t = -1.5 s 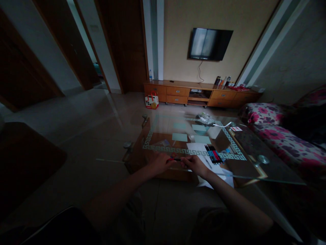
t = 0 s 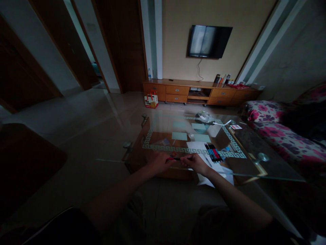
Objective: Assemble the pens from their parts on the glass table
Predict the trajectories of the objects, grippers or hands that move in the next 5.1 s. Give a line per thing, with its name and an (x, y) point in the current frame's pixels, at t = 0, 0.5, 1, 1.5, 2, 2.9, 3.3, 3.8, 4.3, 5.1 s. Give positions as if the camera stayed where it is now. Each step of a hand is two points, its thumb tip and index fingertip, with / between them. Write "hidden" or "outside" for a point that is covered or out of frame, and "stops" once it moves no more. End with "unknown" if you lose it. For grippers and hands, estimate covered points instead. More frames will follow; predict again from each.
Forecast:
right hand: (182, 159)/(182, 165) (182, 159)/(183, 164) (181, 159)/(182, 162) (181, 161)/(182, 157) (182, 156)/(183, 162) (183, 156)/(183, 161) (184, 158)/(182, 159) (196, 155)/(195, 155) (196, 156)/(194, 156) (191, 151)/(190, 150)

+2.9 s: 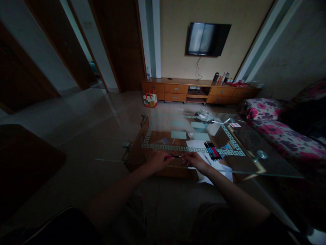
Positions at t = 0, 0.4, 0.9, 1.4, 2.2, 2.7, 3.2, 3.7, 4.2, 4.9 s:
red pen: (169, 157) (169, 156) (168, 156) (168, 156) (168, 156) (169, 157) (173, 163) (174, 163) (173, 167) (175, 170)
black pen grip section: (176, 157) (176, 156) (174, 155) (174, 156) (175, 155) (176, 157) (180, 164) (181, 165) hidden hidden
left hand: (174, 158)/(167, 161) (174, 158)/(167, 161) (173, 157)/(166, 160) (174, 157)/(165, 160) (173, 158)/(166, 160) (174, 159)/(167, 161) (175, 165)/(172, 165) (175, 166)/(175, 166) (175, 169)/(173, 170) (174, 173)/(177, 170)
right hand: (182, 154)/(183, 160) (183, 157)/(182, 157) (195, 153)/(195, 154) (195, 154)/(193, 154) (190, 150)/(189, 149) (186, 153)/(186, 157) unknown

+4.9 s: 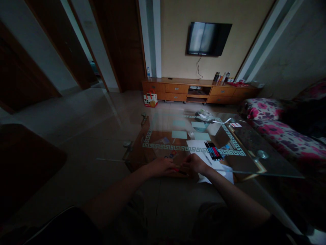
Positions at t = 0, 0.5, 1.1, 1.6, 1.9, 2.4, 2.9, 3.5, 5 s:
red pen: (176, 169) (176, 170) (176, 171) (177, 171) (177, 171) (176, 170) (176, 167) (175, 165) (173, 157)
left hand: (175, 172)/(178, 170) (175, 173)/(178, 170) (175, 174)/(181, 170) (176, 174)/(180, 171) (176, 174)/(180, 171) (175, 174)/(179, 171) (175, 169)/(176, 168) (176, 167)/(175, 168) (173, 161)/(175, 154)
right hand: (181, 165)/(183, 168) (181, 166)/(184, 171) (182, 167)/(184, 172) (181, 170)/(185, 174) (181, 172)/(185, 172) (180, 169)/(182, 168) (179, 164)/(179, 172) (179, 165)/(180, 169) (194, 148)/(193, 146)

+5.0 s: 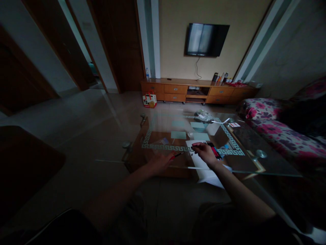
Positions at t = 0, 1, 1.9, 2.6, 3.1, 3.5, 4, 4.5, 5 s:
black pen grip section: (178, 154) (178, 155) (175, 152) (179, 160) (180, 162) (180, 161) (179, 161) stops
left hand: (173, 161)/(174, 155) (173, 161)/(174, 156) (172, 159)/(173, 153) (174, 163)/(175, 162) (174, 163)/(174, 164) (174, 164)/(173, 164) (174, 164)/(173, 163) stops
right hand: (193, 148)/(192, 146) (196, 156)/(193, 150) (192, 151)/(191, 142) (181, 157)/(180, 165) (180, 161)/(182, 168) (179, 164)/(178, 164) (180, 160)/(182, 164) (182, 157)/(184, 165) (182, 157)/(183, 160)

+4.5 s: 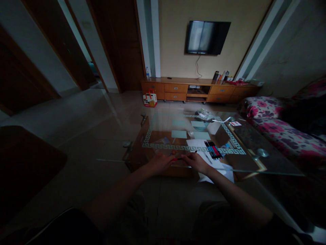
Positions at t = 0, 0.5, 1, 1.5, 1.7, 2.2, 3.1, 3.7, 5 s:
black pen grip section: (180, 159) (179, 158) (180, 156) (181, 154) (183, 152) (190, 146) (190, 152) (190, 152) hidden
left hand: (174, 162)/(173, 160) (174, 162)/(173, 160) (174, 161)/(173, 158) (174, 161)/(173, 158) (174, 161)/(173, 157) (174, 161)/(173, 157) (174, 161)/(173, 157) (174, 161)/(173, 157) (172, 159)/(175, 152)
right hand: (183, 156)/(185, 164) (182, 156)/(183, 159) (183, 156)/(184, 155) (185, 151)/(186, 151) (187, 149)/(187, 150) (195, 143)/(194, 144) (193, 152)/(190, 149) (193, 153)/(189, 148) (184, 160)/(178, 148)

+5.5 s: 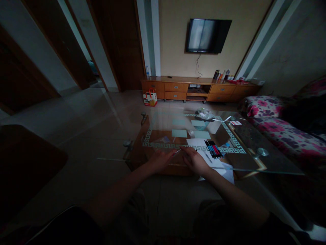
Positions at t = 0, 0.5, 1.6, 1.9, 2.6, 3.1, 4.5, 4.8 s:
right hand: (185, 158)/(180, 147) (190, 149)/(188, 144) (188, 153)/(187, 149) (189, 153)/(186, 150) (190, 152)/(188, 146) (194, 152)/(194, 153) (179, 159)/(176, 151) (180, 159)/(176, 151)

